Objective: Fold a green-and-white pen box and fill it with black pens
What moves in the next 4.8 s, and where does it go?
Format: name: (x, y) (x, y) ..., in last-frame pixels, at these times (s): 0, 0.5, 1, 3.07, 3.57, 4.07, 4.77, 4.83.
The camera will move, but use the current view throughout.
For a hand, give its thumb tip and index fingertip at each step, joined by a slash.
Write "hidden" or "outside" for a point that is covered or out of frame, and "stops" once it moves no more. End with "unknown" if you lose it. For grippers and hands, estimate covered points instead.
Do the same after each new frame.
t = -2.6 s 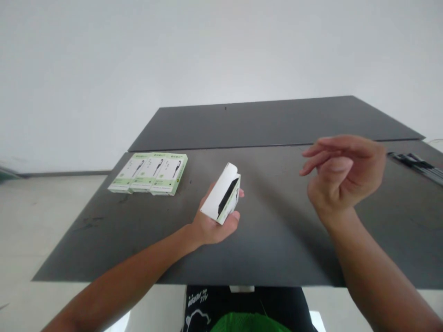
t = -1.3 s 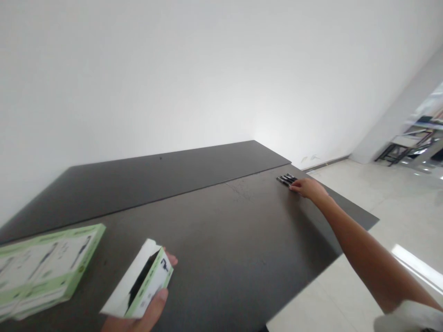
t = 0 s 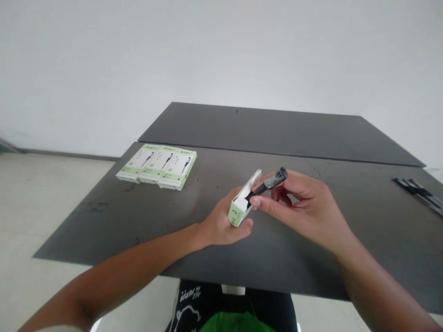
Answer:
green-and-white pen box: (242, 203) (244, 201) (243, 203) hidden hidden (228, 199) (243, 202) (243, 203)
bunch of black pens: (421, 194) (421, 194) (421, 194) (419, 194) (413, 195) (426, 168) (347, 165) (349, 163)
right hand: (253, 202)/(255, 196) (255, 192)/(256, 175) (255, 204)/(252, 195) (413, 202)/(422, 198) (394, 194)/(399, 190) (397, 157)/(383, 175) (373, 142)/(302, 184) (357, 146)/(299, 185)

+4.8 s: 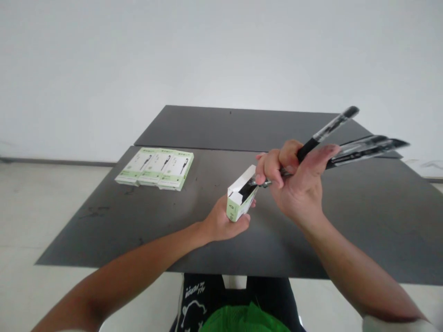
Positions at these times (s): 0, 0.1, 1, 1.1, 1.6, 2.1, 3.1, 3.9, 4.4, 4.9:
green-and-white pen box: (241, 197) (241, 198) (247, 211) (246, 213) (246, 213) (248, 212) (244, 209) (237, 204) (239, 206) (240, 208)
bunch of black pens: (322, 157) (322, 155) (287, 152) (283, 151) (284, 158) (298, 155) (321, 156) (296, 185) (295, 186) hidden
left hand: (250, 219)/(253, 202) (249, 220)/(254, 204) (249, 235)/(261, 221) (249, 238)/(261, 223) (251, 236)/(263, 222) (251, 236)/(263, 222) (250, 230)/(260, 220) (247, 221)/(255, 212) (249, 224)/(256, 216) (247, 225)/(256, 216)
right hand: (339, 138)/(291, 176) (328, 141)/(288, 177) unknown

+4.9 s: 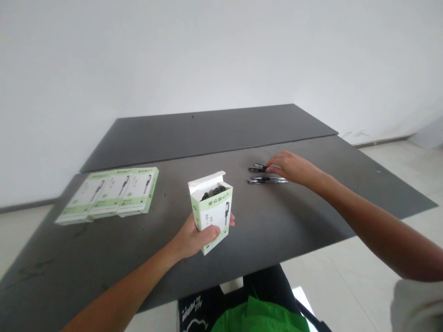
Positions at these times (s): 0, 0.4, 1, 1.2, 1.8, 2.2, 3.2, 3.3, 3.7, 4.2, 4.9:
green-and-white pen box: (213, 213) (216, 213) (219, 211) (218, 212) (219, 211) (217, 208) (219, 211) (220, 210) (221, 213) (219, 214) (224, 216)
black pen: (270, 167) (275, 141) (232, 182) (222, 187) (219, 197) hidden hidden hidden hidden hidden hidden
black pen: (268, 181) (268, 181) hidden hidden hidden (269, 181) (274, 169) (263, 173) (239, 171) (231, 179) (234, 187)
left hand: (222, 229)/(230, 217) (224, 233)/(233, 218) (225, 238)/(235, 224) (224, 239)/(234, 227) (225, 240)/(235, 224) (226, 235)/(234, 220) (227, 238)/(236, 222) (226, 237)/(235, 223) (226, 240)/(236, 223) (226, 242)/(234, 228) (226, 244)/(235, 229)
right hand: (267, 168)/(267, 170) (268, 154)/(265, 140) (224, 196)/(232, 190) (220, 202)/(223, 171) (234, 197)/(231, 191) (271, 183)/(270, 180) (238, 193)/(246, 182) (231, 198)/(237, 189) (226, 200)/(230, 186) (225, 206)/(227, 161) (223, 206)/(220, 159)

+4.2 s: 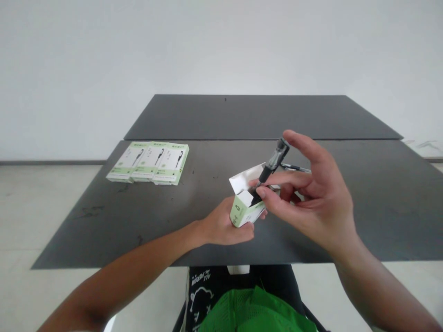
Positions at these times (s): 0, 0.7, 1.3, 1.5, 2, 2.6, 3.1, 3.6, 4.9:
black pen: (269, 169) (274, 176) (265, 187) (261, 190) (262, 193) hidden hidden hidden hidden
black pen: (294, 169) (294, 169) (294, 169) (294, 169) (294, 169) (294, 169) (294, 169) (294, 169) (302, 175)
left hand: (251, 231)/(262, 218) (250, 232)/(262, 220) (251, 229)/(263, 214) (251, 230)/(263, 214) (252, 239)/(267, 227) (254, 237)/(265, 226) (251, 236)/(261, 230) (253, 235)/(269, 217) (250, 228)/(263, 213)
right hand: (264, 194)/(279, 146) (263, 194)/(280, 140) (262, 195)/(258, 180) (265, 201)/(258, 186) (271, 205)/(266, 197) (259, 210)/(262, 185) (260, 212)/(261, 191) (441, 217)/(353, 185) (304, 177)/(299, 173)

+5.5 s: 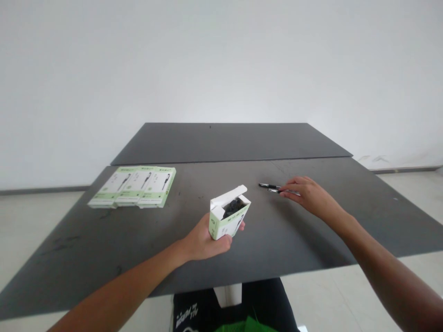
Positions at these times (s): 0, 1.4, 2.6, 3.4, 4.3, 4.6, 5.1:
green-and-white pen box: (228, 216) (229, 216) (235, 219) (237, 224) (228, 213) (227, 213) (229, 216)
black pen: (282, 191) (238, 198) (239, 208) hidden hidden hidden hidden
black pen: (275, 187) (275, 187) (275, 187) (275, 187) (285, 170) (277, 180) (247, 186)
right hand: (282, 191)/(280, 191) (232, 215)/(232, 210) (240, 207)/(239, 199) unknown

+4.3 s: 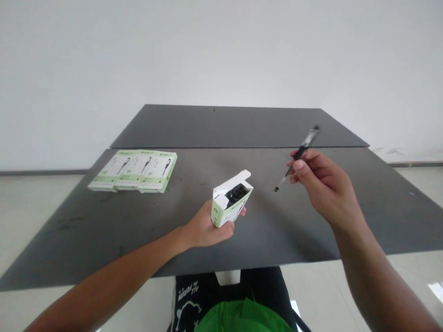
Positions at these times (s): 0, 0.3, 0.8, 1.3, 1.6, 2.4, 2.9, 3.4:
black pen: (298, 158) (292, 167) (255, 173) (253, 170) (251, 169) (252, 189) (236, 187) (238, 188)
left hand: (234, 229)/(244, 215) (235, 230)/(244, 215) (232, 230)/(243, 215) (235, 233)/(245, 216) (235, 229)/(241, 215) (237, 224)/(236, 195) (236, 228)/(244, 204) (236, 230)/(246, 202)
right hand: (291, 166)/(285, 159) (275, 179)/(279, 168) (245, 191)/(246, 179) (246, 187)/(250, 175) (240, 191)/(247, 180) (236, 204)/(244, 197) (246, 200)/(244, 170) (245, 197)/(247, 159)

